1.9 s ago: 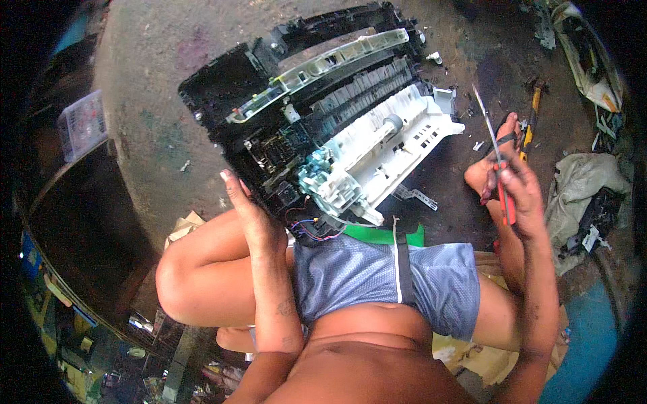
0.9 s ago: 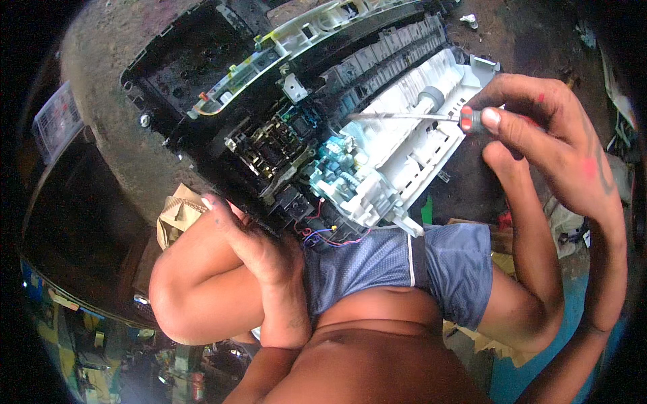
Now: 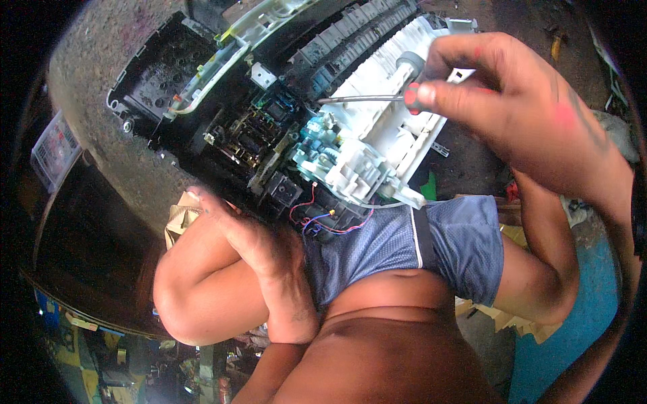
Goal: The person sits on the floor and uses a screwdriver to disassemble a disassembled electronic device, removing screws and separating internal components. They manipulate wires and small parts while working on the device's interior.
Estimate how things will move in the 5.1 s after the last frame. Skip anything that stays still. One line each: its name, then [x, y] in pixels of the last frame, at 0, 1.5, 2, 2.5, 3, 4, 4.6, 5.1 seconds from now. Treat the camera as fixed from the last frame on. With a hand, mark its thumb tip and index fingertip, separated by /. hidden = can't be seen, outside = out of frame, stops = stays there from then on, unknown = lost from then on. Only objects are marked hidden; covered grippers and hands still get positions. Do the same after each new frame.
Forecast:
partly disassembled black and white printer: [291, 106] [297, 97] [297, 103] [294, 104] [291, 97] [319, 77] [322, 92] [298, 113]
red and grey handled screwdriver: [406, 98] [400, 93] [412, 81] [401, 85] [390, 88] hidden [364, 146] [377, 108]
left hand: [191, 188]/[219, 144] [199, 194]/[235, 140] [197, 192]/[233, 138] [192, 193]/[215, 145] [201, 190]/[230, 141] [196, 212]/[220, 159] [197, 223]/[225, 171] [208, 223]/[242, 166]
right hand: [431, 96]/[434, 79] [426, 100]/[391, 55] [435, 77]/[374, 15] [410, 76]/outside [418, 98]/outside [380, 239]/[294, 212] [372, 221]/[329, 201] [449, 138]/[382, 44]

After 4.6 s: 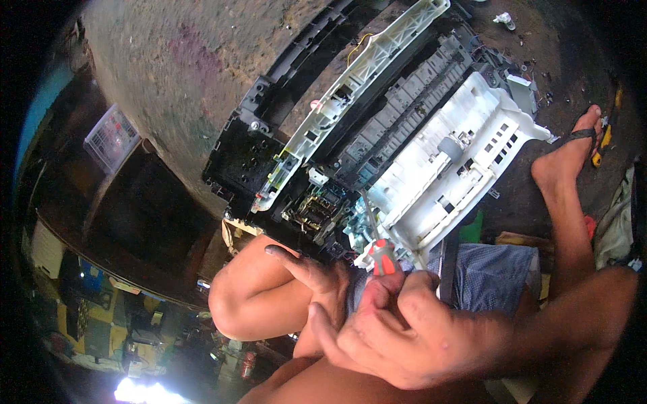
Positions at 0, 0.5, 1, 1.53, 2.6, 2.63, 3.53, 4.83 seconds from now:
partly disassembled black and white printer: [366, 154] [344, 174] [344, 176] [344, 178] [344, 183] [344, 183] [339, 185] [339, 173]
red and grey handled screwdriver: [380, 250] [388, 235] [404, 241] [427, 223] [421, 227] [421, 228] [426, 208] hidden
left hand: [259, 261]/[282, 215] [268, 261]/[297, 213] [268, 250]/[294, 202] [269, 247]/[301, 200] [270, 250]/[296, 205] [270, 250]/[296, 205] [284, 245]/[309, 206] [279, 252]/[296, 213]
right hand: [376, 304]/[345, 297] [444, 259]/[390, 199] [448, 246]/[396, 219] [469, 244]/[458, 210] [464, 248]/[451, 216] [464, 249]/[450, 217] [435, 231]/[435, 223] [378, 227]/[352, 211]

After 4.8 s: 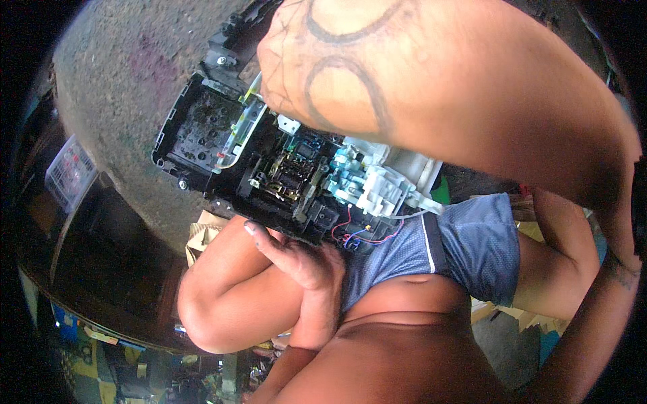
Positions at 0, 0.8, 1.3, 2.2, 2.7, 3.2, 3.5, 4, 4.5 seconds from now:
partly disassembled black and white printer: [303, 131] [306, 124] [318, 117] [308, 93] [311, 104] [309, 111] [311, 105] [324, 98] [318, 113]
red and grey handled screwdriver: hidden [380, 75] [319, 48] [481, 92] [447, 113] [417, 115] [413, 106] [387, 129] [379, 115]
left hand: [247, 226]/[262, 184] [248, 226]/[267, 182] [253, 213]/[273, 171] [323, 283]/[322, 317] [315, 303]/[323, 325] [271, 306]/[317, 327] [295, 269]/[351, 307] [205, 220]/[295, 180] [235, 218]/[268, 162]
right hand: [358, 134]/[327, 122] [349, 140]/[339, 116] [366, 106]/[349, 66] [523, 101]/[481, 57] [507, 146]/[451, 102] [468, 148]/[430, 110] [471, 153]/[443, 120] [437, 166]/[423, 127] [428, 143]/[387, 92]

